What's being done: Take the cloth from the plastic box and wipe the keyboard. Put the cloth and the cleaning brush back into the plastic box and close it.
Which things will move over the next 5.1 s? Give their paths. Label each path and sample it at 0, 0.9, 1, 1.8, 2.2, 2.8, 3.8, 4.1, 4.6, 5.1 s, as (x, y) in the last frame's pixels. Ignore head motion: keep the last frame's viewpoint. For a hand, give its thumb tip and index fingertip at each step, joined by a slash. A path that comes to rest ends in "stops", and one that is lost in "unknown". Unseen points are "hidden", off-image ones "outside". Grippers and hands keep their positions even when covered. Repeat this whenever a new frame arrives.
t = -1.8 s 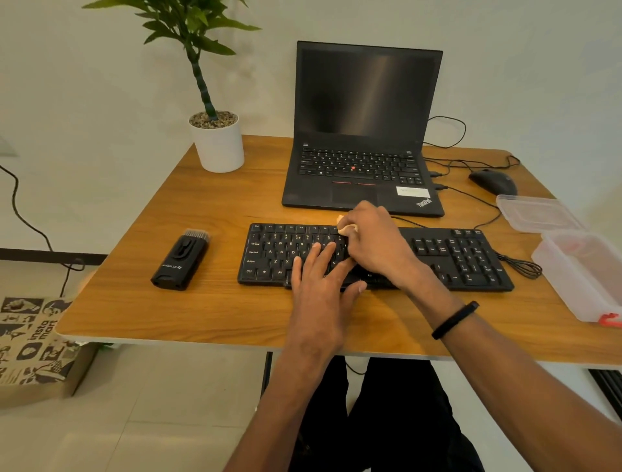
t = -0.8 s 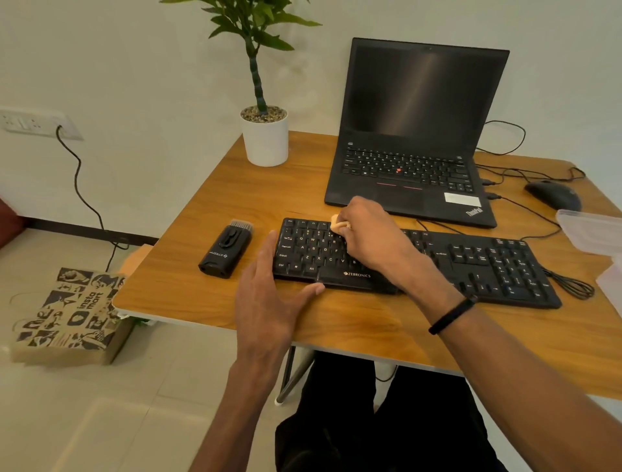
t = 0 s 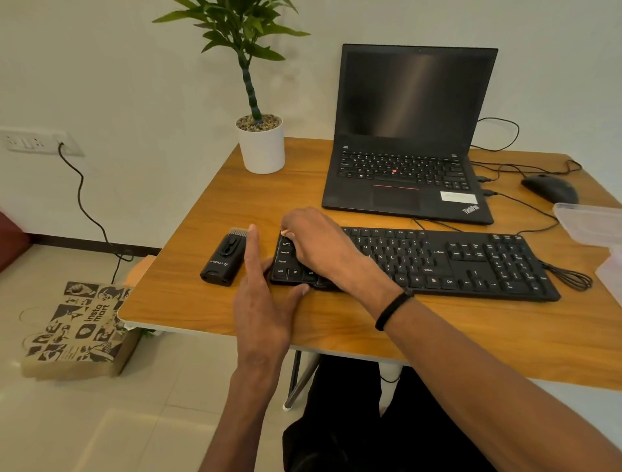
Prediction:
yellow cleaning cloth: (286, 234) (339, 278) (357, 257) (446, 284) (518, 279) outside (614, 341) outside stops
black external keyboard: (410, 263) (410, 263) (410, 263) (410, 263) (410, 263) (410, 263) (410, 263) (419, 262) (414, 247) (417, 241)
left hand: (308, 287)/(249, 228) (307, 285)/(246, 230) (307, 285)/(249, 230) (421, 259)/(417, 253) (483, 242)/(481, 243) outside/(603, 232) (530, 309)/(527, 306) (396, 298)/(395, 267) (354, 274)/(354, 249) (373, 268)/(367, 241)
right hand: (299, 237)/(292, 236) (339, 265)/(326, 263) (365, 241)/(353, 239) (446, 273)/(437, 254) (536, 258)/(531, 251) outside (610, 359)/outside (488, 314)/(486, 283) (459, 282)/(460, 258) (463, 270)/(472, 239)

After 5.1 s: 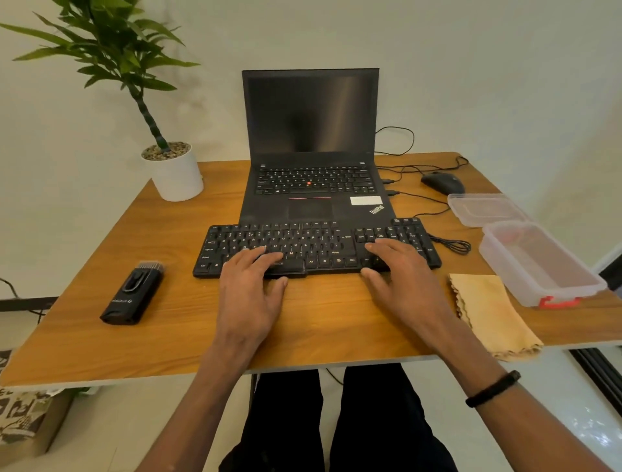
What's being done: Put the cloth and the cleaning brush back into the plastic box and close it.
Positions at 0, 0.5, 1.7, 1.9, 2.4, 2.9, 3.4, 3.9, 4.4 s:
yellow cleaning cloth: (492, 313) (492, 313) (492, 313) (492, 313) (492, 313) (505, 308) (387, 259) (335, 261) (336, 292)
clear plastic box with red latches: (537, 264) (537, 264) (343, 294) (337, 299) (336, 304) stops
left hand: (285, 279)/(277, 254) (473, 223)/(473, 224) (288, 312)/(289, 306) (287, 315)/(282, 308) (464, 340)/(488, 297) (528, 340)/(501, 272) (340, 270)/(326, 234) (347, 297)/(327, 247) (314, 301)/(324, 294)
right hand: (365, 267)/(370, 238) (590, 277)/(592, 273) (390, 292)/(397, 258) (377, 291)/(390, 263) (444, 373)/(460, 305) (510, 324)/(507, 309) (422, 239)/(424, 223) (350, 240)/(343, 221) (358, 290)/(350, 278)

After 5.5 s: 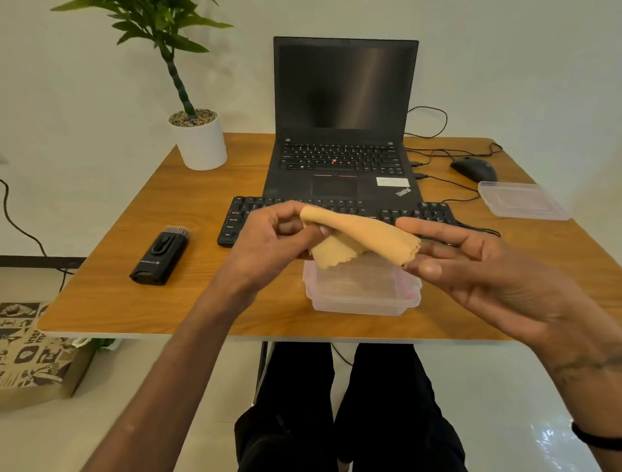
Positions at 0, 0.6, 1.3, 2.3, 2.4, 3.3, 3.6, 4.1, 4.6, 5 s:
yellow cleaning cloth: (358, 236) (359, 271) (356, 280) (343, 285) stops
black cleaning brush: (160, 256) (160, 256) (160, 256) (185, 252) (204, 246) (388, 264) (384, 266) (374, 275) (378, 244) (361, 252)
left hand: (325, 228)/(327, 216) (348, 265)/(330, 238) (349, 276)/(342, 265) (207, 254)/(185, 250) (228, 252)/(204, 240) (365, 258)/(365, 236) (363, 257)/(361, 237) (351, 254)/(348, 227) (325, 247)/(339, 228) (327, 252)/(327, 234)
right hand: (426, 278)/(398, 226) (377, 269)/(392, 276) (373, 273)/(387, 272) (233, 245)/(244, 223) (241, 236)/(252, 226) (388, 240)/(370, 237) (381, 247)/(365, 239) (364, 267)/(359, 226) (352, 270)/(369, 233) (345, 280)/(355, 241)

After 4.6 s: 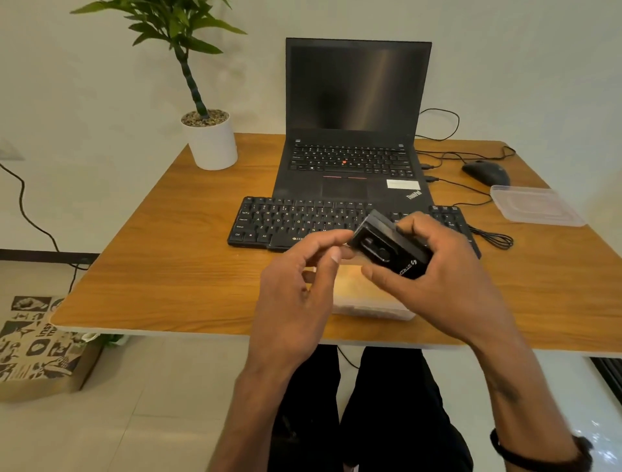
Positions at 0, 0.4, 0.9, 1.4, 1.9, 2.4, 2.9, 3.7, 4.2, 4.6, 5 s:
clear plastic lid: (536, 205) (536, 205) (536, 205) (536, 205) (536, 205) (546, 202) (548, 196) (413, 162) (376, 249) (371, 268) (372, 273)
black cleaning brush: (391, 247) (373, 255) (364, 278) stops
left hand: (337, 249)/(351, 230) (338, 254)/(338, 235) (343, 266)/(345, 255) (349, 269)/(352, 258) (458, 217)/(461, 206) (522, 181)/(510, 195) (535, 183)/(518, 183) (352, 140)/(355, 191) (317, 246)/(322, 235) (324, 265)/(320, 244) (324, 269)/(317, 247)
right hand: (364, 272)/(381, 236) (355, 282)/(366, 244) (353, 296)/(359, 271) (356, 282)/(349, 273) (458, 206)/(447, 206) (573, 197)/(583, 193) (583, 219)/(600, 202) (494, 157)/(457, 176) (459, 258)/(430, 240) (441, 282)/(431, 258) (436, 287)/(431, 271)

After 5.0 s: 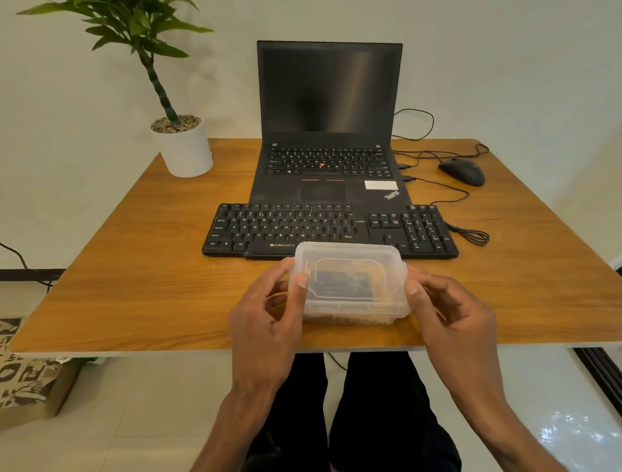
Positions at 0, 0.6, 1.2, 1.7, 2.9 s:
clear plastic box with red latches: (350, 297) (348, 291) (346, 287) (343, 287) (533, 218)
clear plastic lid: (350, 277) (348, 278) (346, 275) (344, 276) (542, 205)
black cleaning brush: (342, 286) (342, 286) (342, 286) (338, 285) (525, 212)
left hand: (299, 276)/(293, 253) (302, 271)/(286, 259) (306, 270)/(285, 255) (304, 275)/(295, 264) (537, 229)/(516, 198)
right hand: (414, 288)/(408, 272) (397, 278)/(401, 265) (389, 278)/(403, 256) (388, 275)/(401, 253) (559, 227)/(581, 229)

